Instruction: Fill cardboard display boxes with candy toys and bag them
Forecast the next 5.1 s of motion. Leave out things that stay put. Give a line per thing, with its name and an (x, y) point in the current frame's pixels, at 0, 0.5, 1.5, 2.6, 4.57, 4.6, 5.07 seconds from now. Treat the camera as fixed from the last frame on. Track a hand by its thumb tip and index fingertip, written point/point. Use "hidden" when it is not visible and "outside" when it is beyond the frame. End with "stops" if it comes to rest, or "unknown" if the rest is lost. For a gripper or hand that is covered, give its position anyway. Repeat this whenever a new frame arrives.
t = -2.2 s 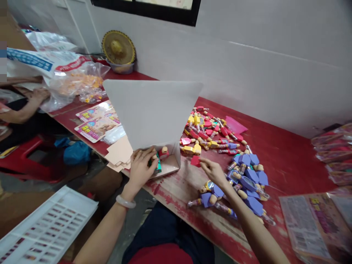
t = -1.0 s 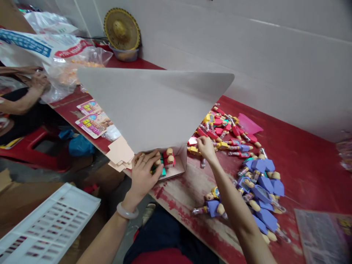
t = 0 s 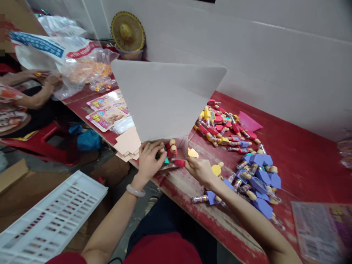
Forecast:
printed cardboard display box: (164, 128) (162, 125) (159, 121) (161, 128) stops
red candy toy: (178, 163) (180, 149) (182, 142) stops
purple candy toy: hidden hidden (246, 171) (174, 157) stops
red candy toy: hidden hidden hidden hidden (186, 156) (186, 157) (181, 147)
right hand: (187, 161)/(187, 164) (184, 146)/(185, 151) (240, 167)/(238, 163) (170, 158)/(175, 152) (193, 161)/(185, 161) (193, 160)/(186, 162) (182, 149)/(178, 147)

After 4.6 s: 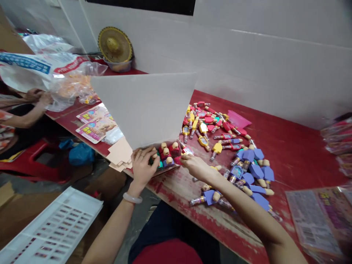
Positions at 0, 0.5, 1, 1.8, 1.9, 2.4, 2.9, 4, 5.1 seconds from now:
printed cardboard display box: (152, 136) (151, 134) (152, 134) (153, 134) (153, 134) (178, 129) (185, 162) (177, 145) (176, 147)
purple candy toy: (168, 162) (168, 162) (168, 162) (168, 162) (168, 162) (181, 151) hidden hidden hidden
red candy toy: (178, 160) (173, 151) (174, 149) (174, 149) (174, 149) hidden hidden hidden hidden
red candy toy: (187, 151) hidden hidden hidden (174, 156) hidden hidden hidden hidden
left hand: (157, 156)/(157, 153) (157, 155)/(157, 152) (156, 153)/(156, 152) (155, 153)/(156, 151) (155, 153)/(155, 151) (172, 142)/(173, 138) (159, 159)/(160, 150) (159, 159)/(158, 157) (161, 119)/(158, 112)
right hand: (186, 162)/(179, 165) (175, 153)/(171, 152) unknown

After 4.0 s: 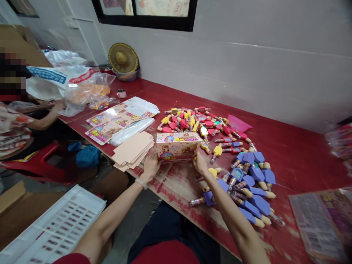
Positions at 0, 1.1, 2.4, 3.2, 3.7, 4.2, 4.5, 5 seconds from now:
printed cardboard display box: (178, 147) (176, 148) (187, 159) stops
clear plastic bag: hidden hidden (136, 128) (128, 127) (131, 126) (135, 124) (147, 141) (177, 153)
left hand: (161, 160)/(160, 158) (162, 121)/(160, 114) (123, 132)/(121, 127) (129, 117)/(126, 112) unknown
right hand: (195, 159)/(193, 156) (178, 132)/(181, 129) (154, 152)/(159, 146) (154, 152)/(159, 146) (154, 153)/(160, 148) (153, 150)/(159, 133) (165, 137)/(162, 136) (202, 132)/(205, 140)

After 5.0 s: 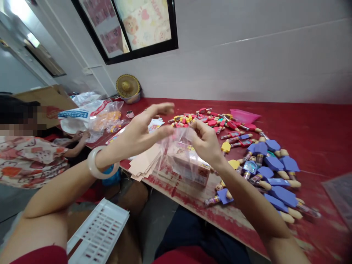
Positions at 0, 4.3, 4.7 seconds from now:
printed cardboard display box: (190, 163) hidden (196, 198)
clear plastic bag: (175, 153) hidden (196, 201)

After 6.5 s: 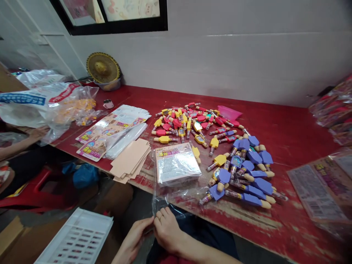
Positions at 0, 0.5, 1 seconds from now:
left hand: (156, 218)/(157, 224) (150, 212)/(150, 220) (139, 202)/(136, 192)
right hand: (154, 223)/(153, 223) (194, 240)/(191, 239) unknown

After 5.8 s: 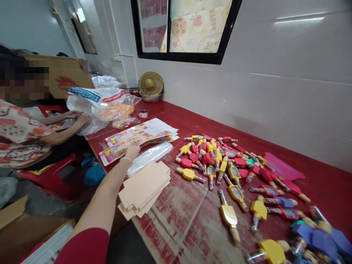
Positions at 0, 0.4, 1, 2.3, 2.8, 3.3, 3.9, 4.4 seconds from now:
printed cardboard display box: (137, 144) (190, 123) outside (281, 261) outside outside outside outside
left hand: (137, 148)/(137, 147) (157, 140)/(158, 138) (223, 207)/(217, 167) outside unknown

